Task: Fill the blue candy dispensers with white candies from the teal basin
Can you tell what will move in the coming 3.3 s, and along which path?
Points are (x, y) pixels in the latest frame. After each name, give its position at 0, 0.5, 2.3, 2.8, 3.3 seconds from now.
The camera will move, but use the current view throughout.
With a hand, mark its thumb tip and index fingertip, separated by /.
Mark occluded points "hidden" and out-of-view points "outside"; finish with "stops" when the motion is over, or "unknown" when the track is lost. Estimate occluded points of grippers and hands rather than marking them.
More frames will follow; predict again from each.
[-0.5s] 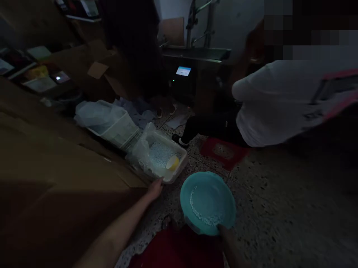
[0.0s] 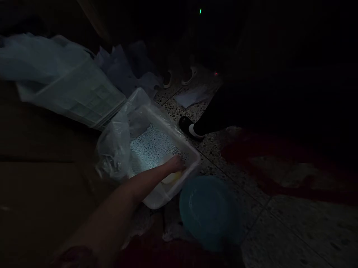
teal plastic basin: hidden (200, 207) (208, 205) (211, 204) hidden
small yellow bowl: (172, 176) (154, 135) (189, 213) (200, 206) (186, 183)
left hand: (179, 166)/(180, 168) (151, 137)/(150, 130) (174, 228)/(176, 204) (201, 219)/(199, 204) (180, 200)/(173, 187)

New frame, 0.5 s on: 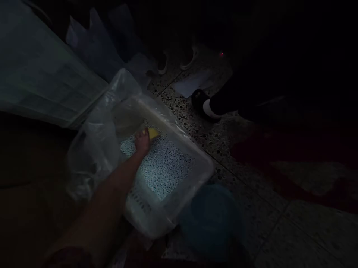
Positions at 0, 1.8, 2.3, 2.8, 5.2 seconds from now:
teal plastic basin: (210, 222) (223, 226) (228, 226) hidden (226, 227)
small yellow bowl: (150, 134) (207, 265) (212, 225) (199, 212) hidden
left hand: (146, 136)/(145, 127) outside/(183, 234) (213, 239)/(209, 219) (189, 231)/(179, 213) unknown
right hand: (223, 235)/(226, 229) (259, 244)/(252, 233) (268, 255)/(259, 241) unknown

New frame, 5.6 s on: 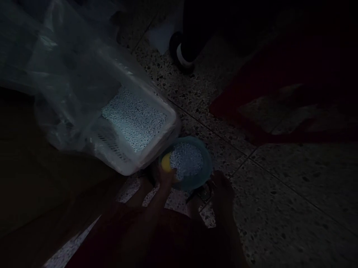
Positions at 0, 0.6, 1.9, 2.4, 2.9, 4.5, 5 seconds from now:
teal plastic basin: (187, 163) (185, 161) (179, 159) (176, 158) (177, 160) hidden (185, 161)
small yellow bowl: hidden (183, 166) (134, 121) (157, 125) (134, 123) (176, 181) (165, 187)
right hand: (213, 175)/(215, 172) (207, 174)/(210, 169) (192, 158)/(194, 157) (187, 153)/(190, 153) (187, 158)/(189, 158) unknown

